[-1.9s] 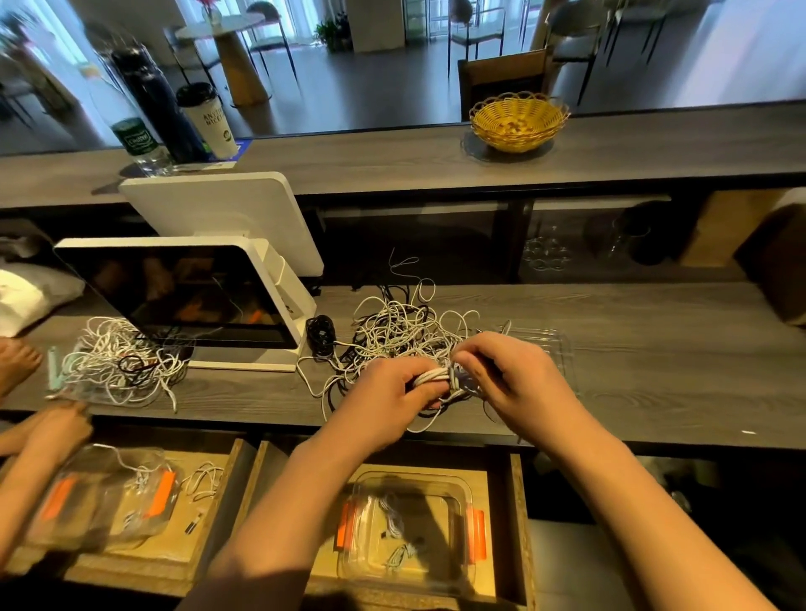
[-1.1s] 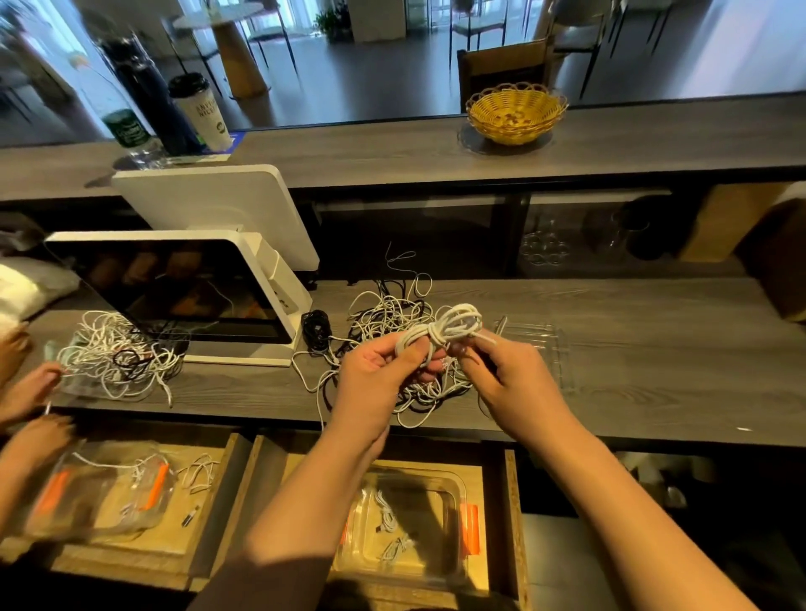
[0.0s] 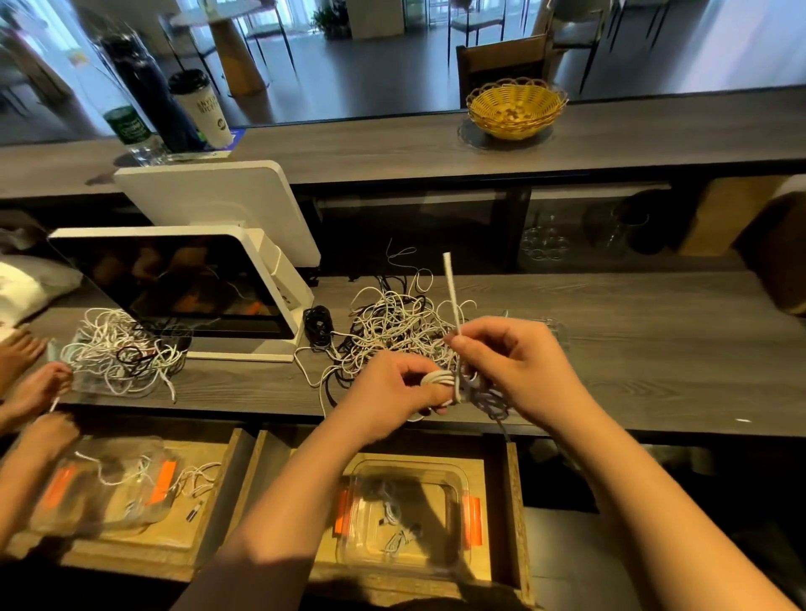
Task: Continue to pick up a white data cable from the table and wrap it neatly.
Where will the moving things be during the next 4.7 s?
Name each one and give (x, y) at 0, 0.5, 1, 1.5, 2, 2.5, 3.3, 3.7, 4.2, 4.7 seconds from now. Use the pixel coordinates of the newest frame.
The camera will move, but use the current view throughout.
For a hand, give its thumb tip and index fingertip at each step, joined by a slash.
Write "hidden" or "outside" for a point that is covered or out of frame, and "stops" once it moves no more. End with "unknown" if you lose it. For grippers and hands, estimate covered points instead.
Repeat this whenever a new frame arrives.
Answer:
bundled white data cable: (461, 387) (442, 330) (435, 341) (426, 352) (437, 369) (440, 366) (449, 345) (450, 358) (456, 366) (454, 374)
left hand: (447, 391)/(456, 384) (427, 348)/(439, 332) (423, 349)/(431, 342) (436, 349)/(440, 351) (440, 370)/(442, 359) (442, 367)/(438, 359) (441, 350)/(437, 339) (445, 355)/(442, 355) (439, 350)/(438, 385) (439, 370)/(440, 392)
right hand: (456, 344)/(445, 342) (471, 332)/(471, 332) (435, 371)/(430, 362) (443, 345)/(427, 316) (452, 352)/(437, 370) (453, 351)/(438, 367) (450, 353)/(450, 334) (461, 358)/(442, 354) (457, 371)/(450, 366) (436, 404)/(444, 362)

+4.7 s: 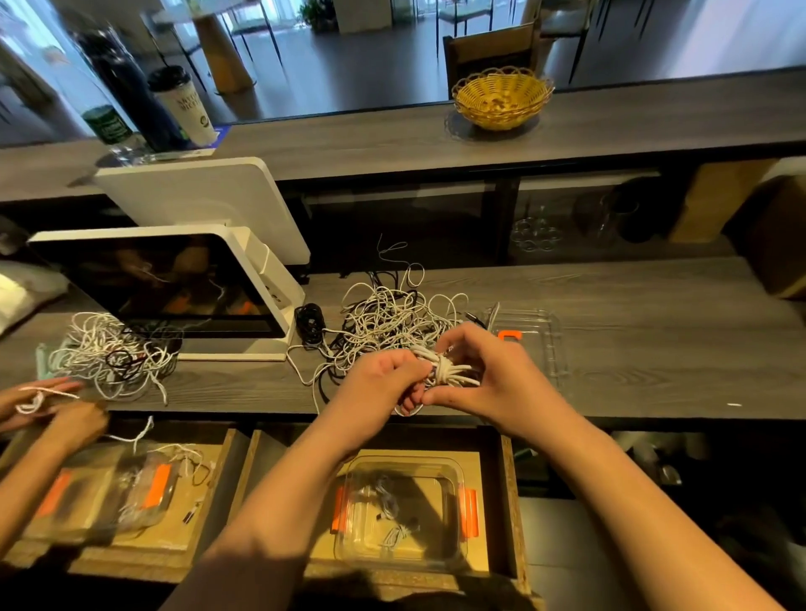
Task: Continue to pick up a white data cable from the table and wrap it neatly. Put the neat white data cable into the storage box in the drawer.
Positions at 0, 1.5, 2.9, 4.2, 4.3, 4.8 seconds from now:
bundled white data cable: (442, 368) (446, 345) (385, 483) (422, 508) stops
long white data cable: hidden hidden hidden (382, 330) (375, 327) (368, 294)
left hand: (427, 364)/(428, 387) (404, 326)/(398, 355) (363, 480)/(358, 474) (371, 329)/(374, 335) (370, 326)/(374, 332) (361, 297)/(366, 304)
right hand: (424, 399)/(432, 356) (443, 329)/(429, 325) (372, 484)/(386, 467) (395, 324)/(397, 326) (384, 328)/(383, 312) (380, 293)/(379, 302)

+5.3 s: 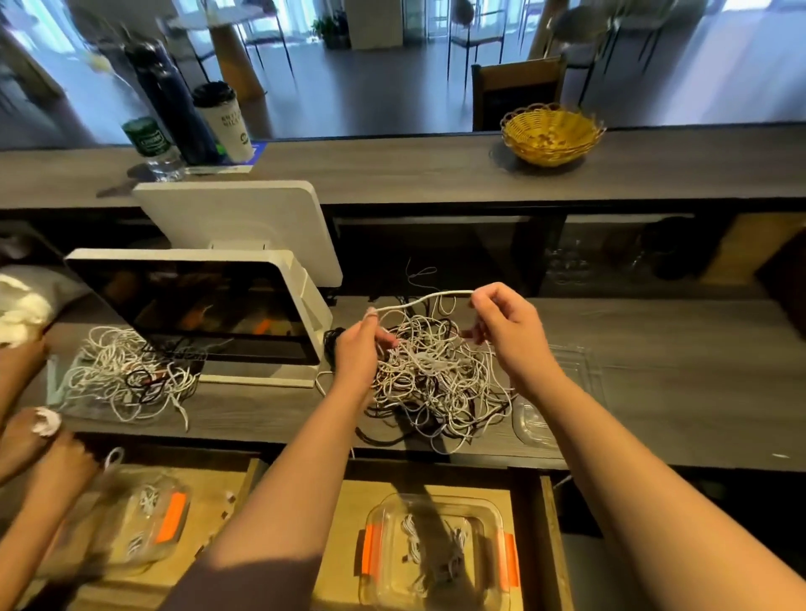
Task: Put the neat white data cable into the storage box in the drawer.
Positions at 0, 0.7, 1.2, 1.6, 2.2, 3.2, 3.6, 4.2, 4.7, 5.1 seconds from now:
long white data cable: (426, 297) (423, 293) (440, 311) (424, 262) (424, 280) (429, 380) (429, 388) (380, 385) (398, 388) (393, 386)
left hand: (374, 313)/(398, 337) (414, 259)/(399, 302) (373, 311)/(396, 342) (375, 193)/(380, 234) (392, 260)/(383, 306) (426, 351)/(425, 384) (417, 353)/(463, 375) (346, 330)/(409, 336) (363, 336)/(419, 343) (362, 328)/(421, 332)
right hand: (473, 297)/(467, 310) (426, 320)/(423, 309) (484, 298)/(469, 318) (483, 310)/(471, 335) (461, 278)/(449, 304) (437, 383)/(423, 396) (424, 394)/(424, 429) (405, 415)/(406, 451) (452, 408)/(445, 433) (410, 435)/(415, 460)

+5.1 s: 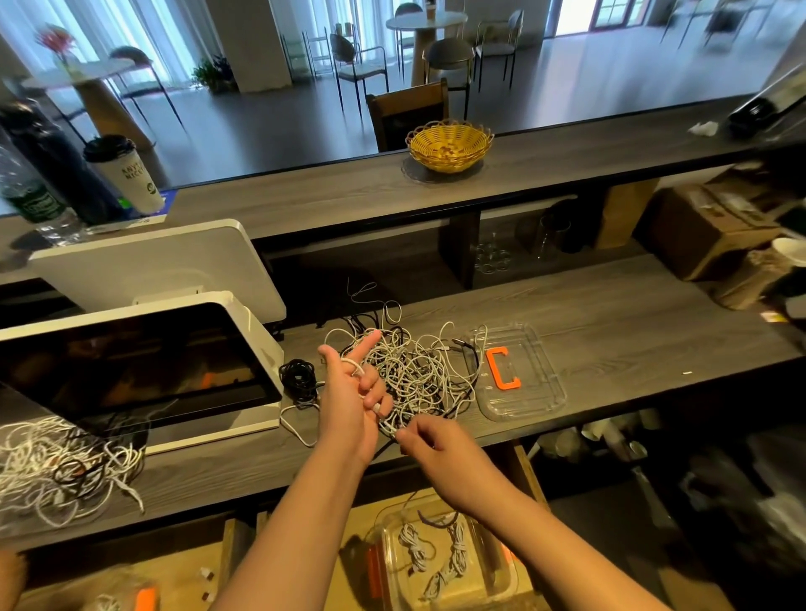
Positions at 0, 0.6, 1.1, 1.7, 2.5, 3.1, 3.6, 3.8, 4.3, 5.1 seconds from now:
long white data cable: (368, 389) (436, 399) (441, 419) (401, 384) (374, 373) (423, 410) (411, 408) (405, 403) (378, 386) (371, 394)
left hand: (326, 342)/(382, 333) (434, 357)/(447, 409) (454, 404)/(468, 444) (384, 346)/(423, 350) (379, 338)/(415, 349) (426, 362)/(459, 410) (426, 381)/(460, 404) (414, 367)/(441, 378) (343, 351)/(385, 336) (333, 358)/(373, 341)
right hand: (394, 430)/(404, 453) (426, 397)/(422, 403) (449, 385)/(452, 385) (442, 408)/(442, 431) (394, 427)/(393, 446) (422, 388)/(439, 390) (451, 368)/(460, 377) (444, 379)/(448, 394) (436, 389)/(432, 411) (397, 450)/(414, 473)

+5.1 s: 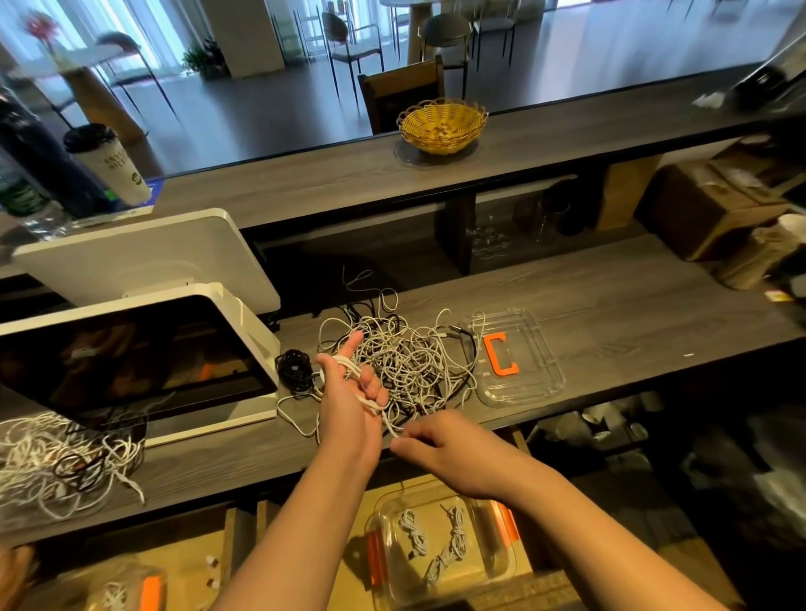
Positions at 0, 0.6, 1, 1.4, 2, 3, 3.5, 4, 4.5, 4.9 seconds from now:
long white data cable: (360, 385) (404, 396) (408, 402) (374, 375) (339, 362) (393, 369) (402, 391) (357, 374) (346, 367) (316, 373)
left hand: (321, 349)/(363, 331) (401, 356)/(433, 392) (433, 398)/(447, 423) (375, 352)/(412, 362) (306, 335)/(338, 314) (388, 332)/(429, 370) (416, 363)/(418, 394) (347, 352)/(376, 349) (327, 347)/(364, 340) (287, 342)/(329, 328)
right hand: (387, 442)/(406, 464) (403, 393)/(409, 394) (415, 364)/(431, 365) (418, 344)/(442, 357) (393, 386)/(396, 399) (389, 381)/(388, 389) (398, 362)/(411, 359) (421, 333)/(432, 345) (432, 286)/(431, 299) (434, 270)/(432, 261)

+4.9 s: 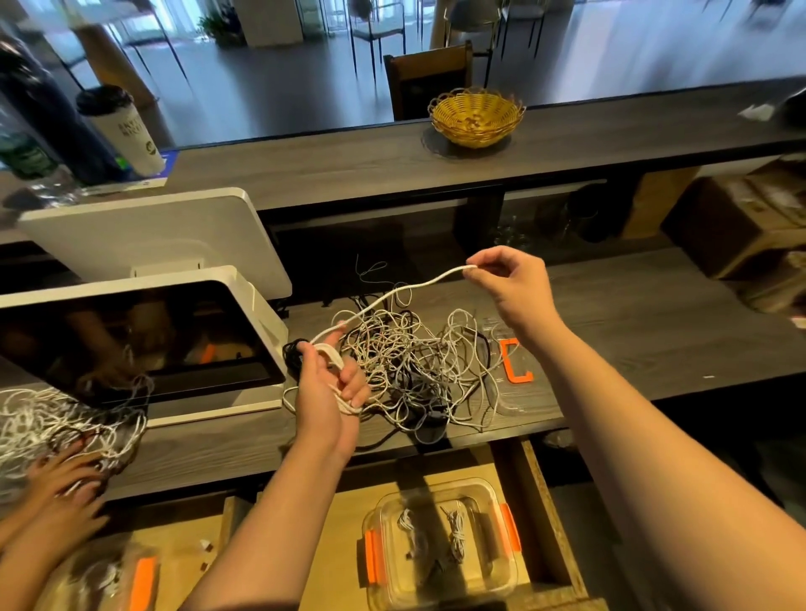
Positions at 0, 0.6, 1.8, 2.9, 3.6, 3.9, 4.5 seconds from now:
long white data cable: (335, 373) (304, 348) (366, 362) (447, 402) (489, 428) (466, 405) (486, 397)
left hand: (307, 338)/(350, 326) (267, 314)/(312, 292) (332, 321)/(372, 302) (457, 341)/(481, 380) (518, 392)/(545, 409) (476, 361)/(496, 367) (461, 349)/(501, 344)
right hand: (466, 273)/(466, 264) (468, 332)/(467, 344) (394, 372)/(390, 395) (450, 401)/(453, 405) (500, 343)/(500, 349) (501, 348)/(495, 362) (464, 409)/(467, 425)

